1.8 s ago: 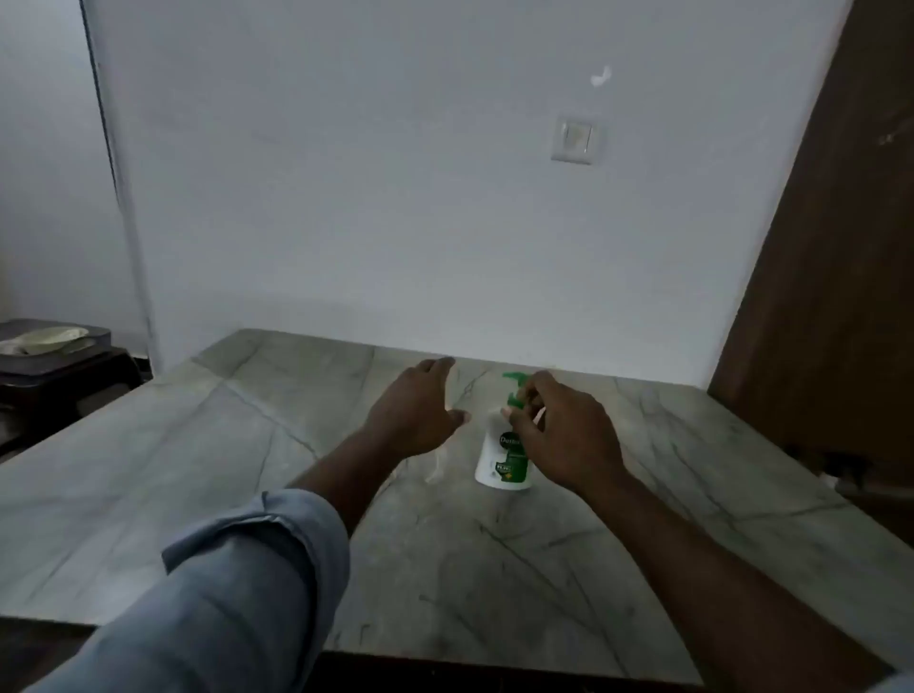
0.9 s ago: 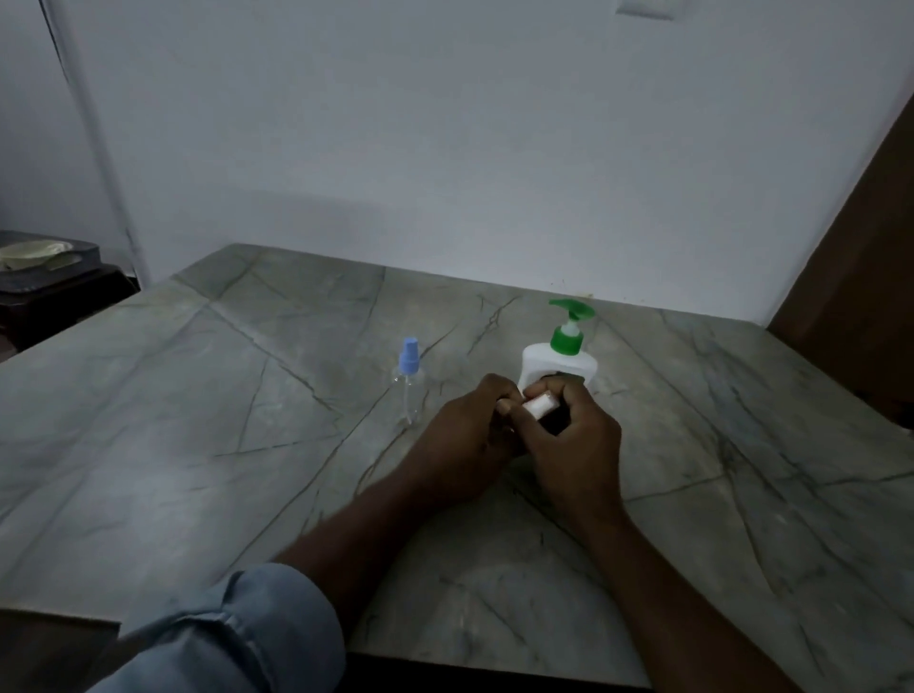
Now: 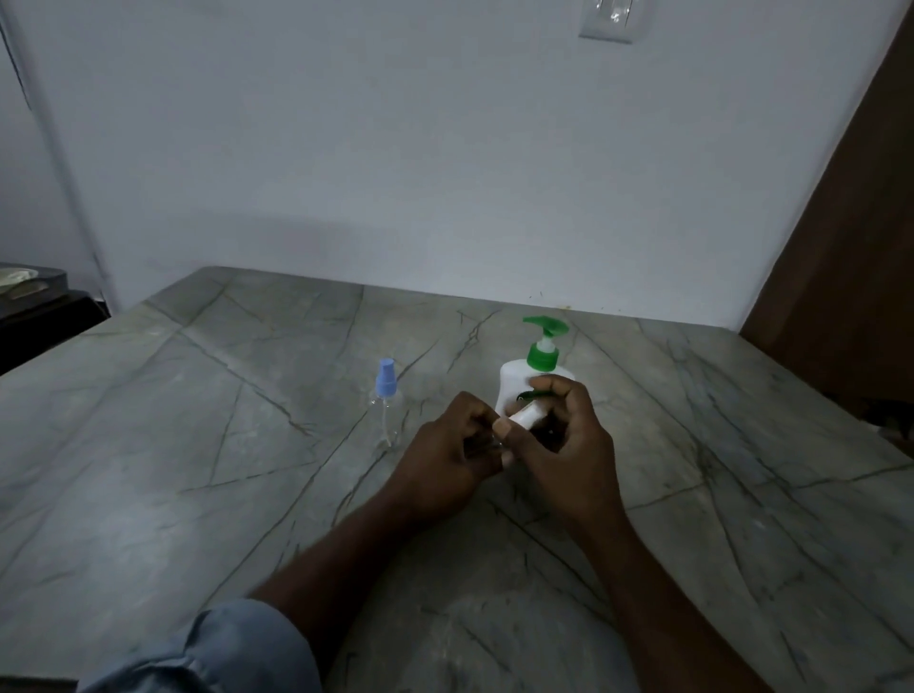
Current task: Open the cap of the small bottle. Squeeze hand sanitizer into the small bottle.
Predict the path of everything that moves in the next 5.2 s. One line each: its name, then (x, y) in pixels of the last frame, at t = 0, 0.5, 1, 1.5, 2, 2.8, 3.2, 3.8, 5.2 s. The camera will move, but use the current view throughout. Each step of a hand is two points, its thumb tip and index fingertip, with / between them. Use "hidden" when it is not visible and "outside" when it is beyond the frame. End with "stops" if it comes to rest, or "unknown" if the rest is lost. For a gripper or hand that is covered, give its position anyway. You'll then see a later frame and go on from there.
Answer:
small clear plastic bottle: (493, 439) (492, 444) (497, 441) (488, 427) (478, 416) (493, 362) (492, 360) (480, 359) (498, 352)
white spray cap with tube: (527, 416) (531, 424) (532, 420) (611, 392) (607, 418) (612, 396) (612, 396) hidden hidden
left hand: (507, 452)/(492, 422) (509, 454)/(496, 427) (513, 453)/(498, 423) (507, 429)/(496, 406) (511, 428)/(489, 393) (516, 360)/(499, 339) (507, 357)/(495, 338) (497, 352)/(476, 336) (506, 347)/(505, 320)
right hand: (500, 426)/(531, 387) (509, 430)/(529, 407) (511, 430)/(538, 389) (610, 386)/(631, 389) (594, 417)/(608, 425) (559, 258)/(541, 298) (609, 324)/(614, 336) (546, 410)/(541, 405) (517, 274)/(501, 309)

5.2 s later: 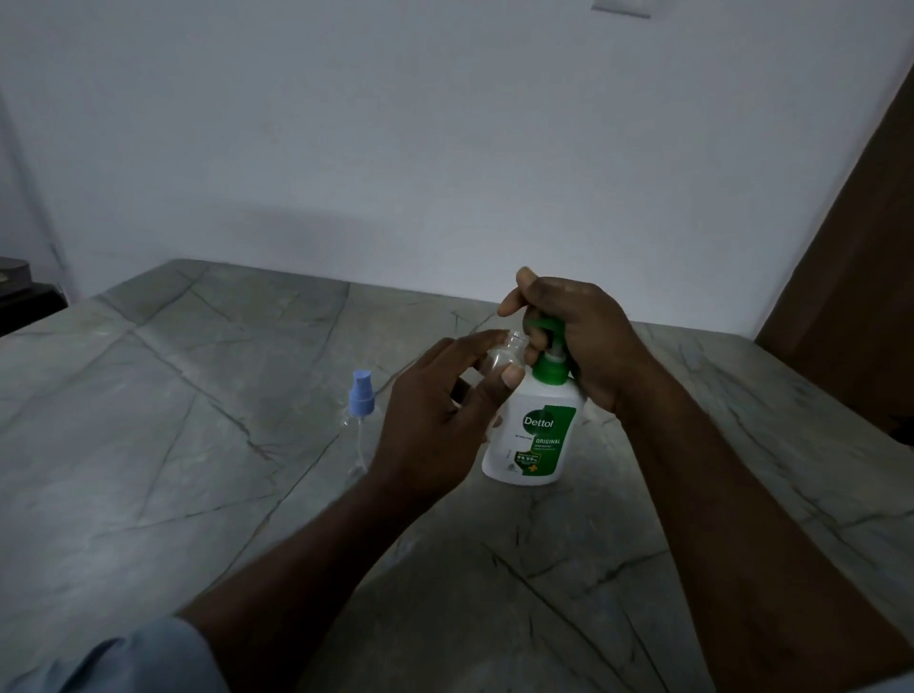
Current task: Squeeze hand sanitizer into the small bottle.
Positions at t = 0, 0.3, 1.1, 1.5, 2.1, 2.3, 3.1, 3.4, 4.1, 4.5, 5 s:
left hand: (509, 359)/(509, 325) (509, 359)/(500, 330) (509, 346)/(503, 335) (500, 342)/(508, 343) (537, 376)/(513, 355) (524, 363)/(508, 348) (485, 344)/(504, 348) (488, 345)/(509, 348) (475, 358)/(500, 349) (471, 348)/(493, 352) (474, 361)/(492, 340)
right hand: (524, 269)/(503, 311) (556, 229)/(489, 296) (505, 289)/(485, 307) (505, 295)/(486, 311) (508, 301)/(488, 313) (510, 308)/(489, 320) (503, 325)/(482, 332) (505, 294)/(485, 314) (511, 315)/(490, 325) stops

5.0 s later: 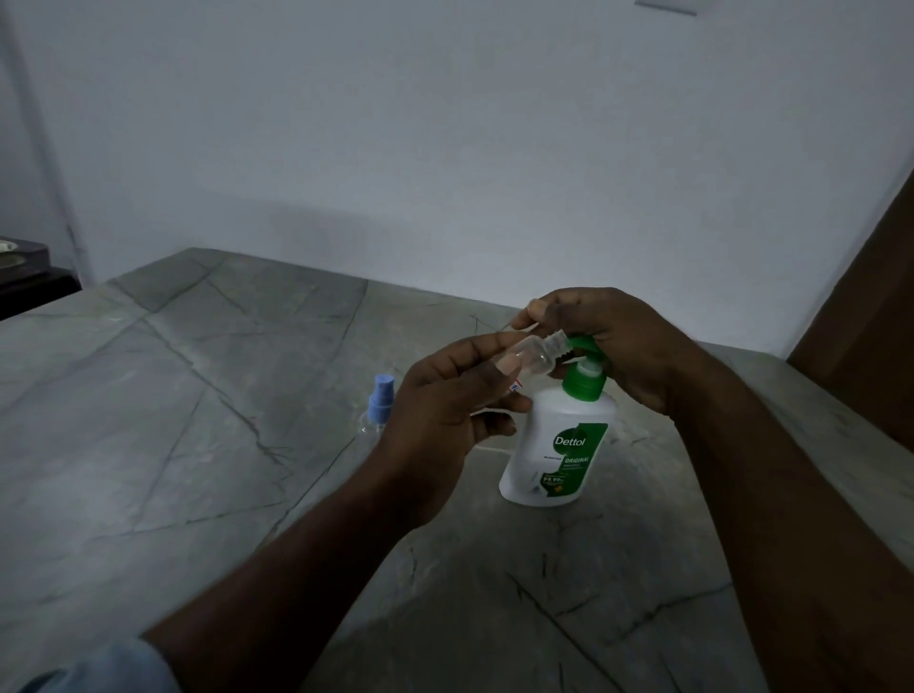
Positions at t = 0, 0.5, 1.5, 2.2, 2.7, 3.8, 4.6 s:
left hand: (506, 368)/(526, 346) (506, 369)/(527, 341) (501, 348)/(524, 358) (493, 341)/(517, 363) (494, 345)/(518, 361) (508, 356)/(519, 344) (510, 355)/(522, 345)

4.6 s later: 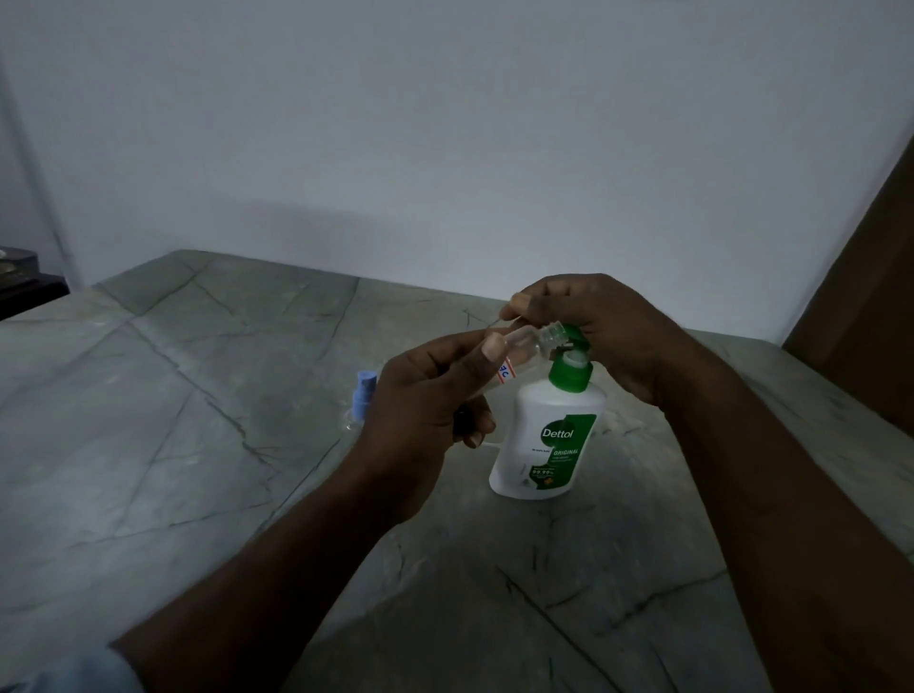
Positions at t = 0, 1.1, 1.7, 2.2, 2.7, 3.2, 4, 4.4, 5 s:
left hand: (491, 347)/(506, 337) (494, 348)/(512, 341) (491, 349)/(511, 344) (493, 350)/(511, 343) (524, 385)/(529, 359) (509, 382)/(527, 358) (501, 374)/(526, 356) stops
right hand: (527, 305)/(509, 316) (528, 311)/(508, 320) (522, 321)/(504, 329) (526, 312)/(505, 321) (524, 294)/(513, 314) (529, 306)/(508, 320) (527, 312)/(506, 325) (525, 321)/(504, 331) (525, 325)/(502, 328)

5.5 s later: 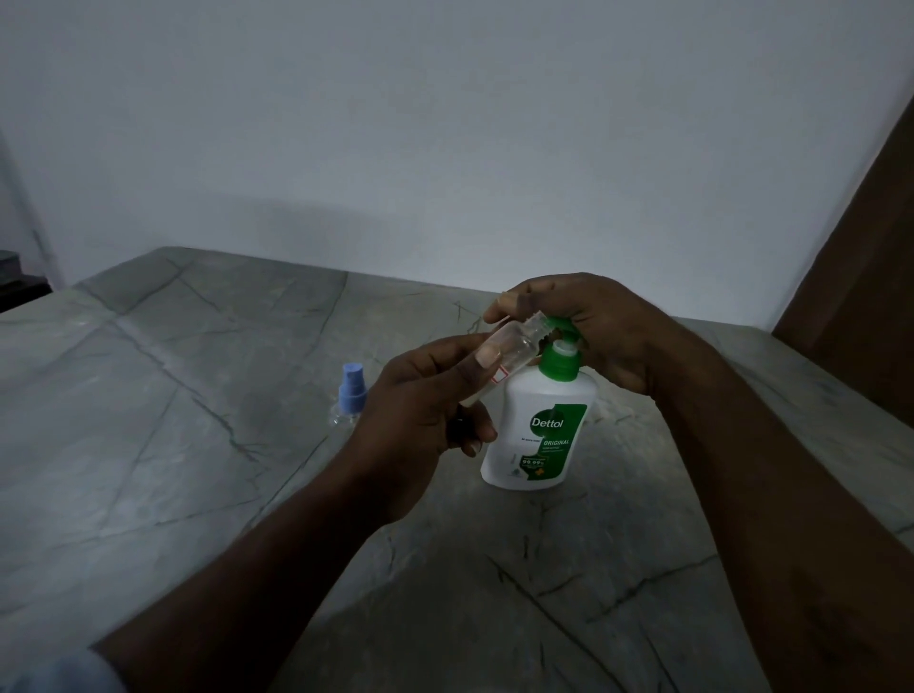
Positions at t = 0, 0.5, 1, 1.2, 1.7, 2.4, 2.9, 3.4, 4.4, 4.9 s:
left hand: (489, 361)/(516, 349) (488, 358)/(517, 347) (483, 356)/(515, 348) (481, 352)/(508, 349) (481, 351)/(507, 354) (509, 371)/(515, 357) (506, 366)/(511, 355) (502, 364)/(513, 353) (511, 367)/(512, 354) (501, 369)/(509, 354)
right hand: (516, 307)/(492, 314) (517, 297)/(497, 305) (517, 306)/(496, 314) (519, 303)/(495, 310) (512, 301)/(496, 308) (514, 281)/(495, 305) (528, 223)/(501, 308) (539, 215)/(505, 301) (509, 296)/(493, 313) (505, 302)/(490, 324)

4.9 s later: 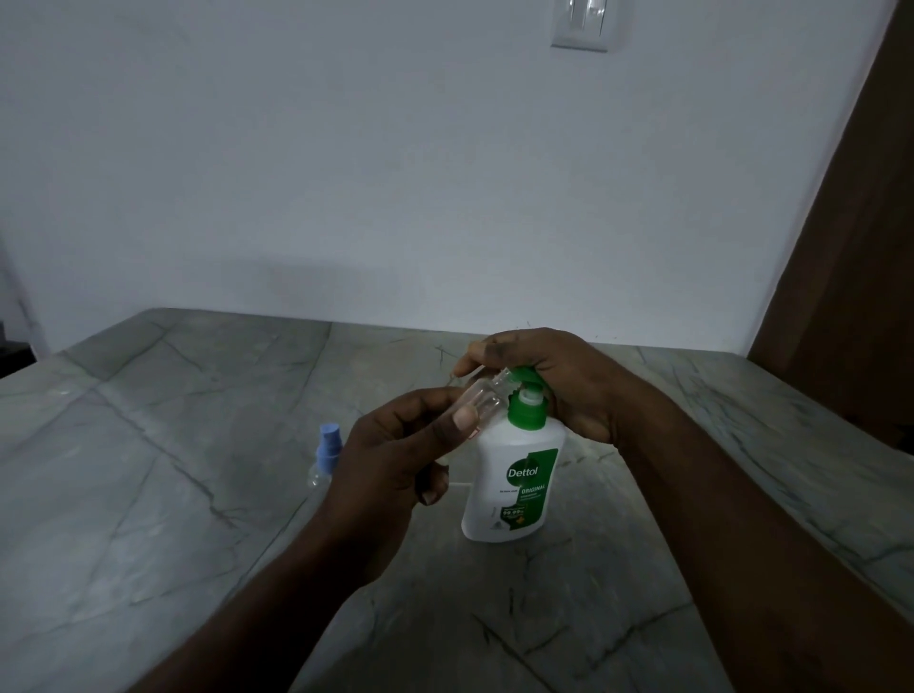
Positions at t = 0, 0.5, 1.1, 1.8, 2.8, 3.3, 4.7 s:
small clear plastic bottle: (477, 406) (478, 405) (471, 407) (472, 413) (464, 428) stops
left hand: (469, 421)/(479, 404) (471, 416)/(481, 404) (463, 416)/(478, 405) (454, 417)/(477, 416) (452, 419)/(475, 422) stops

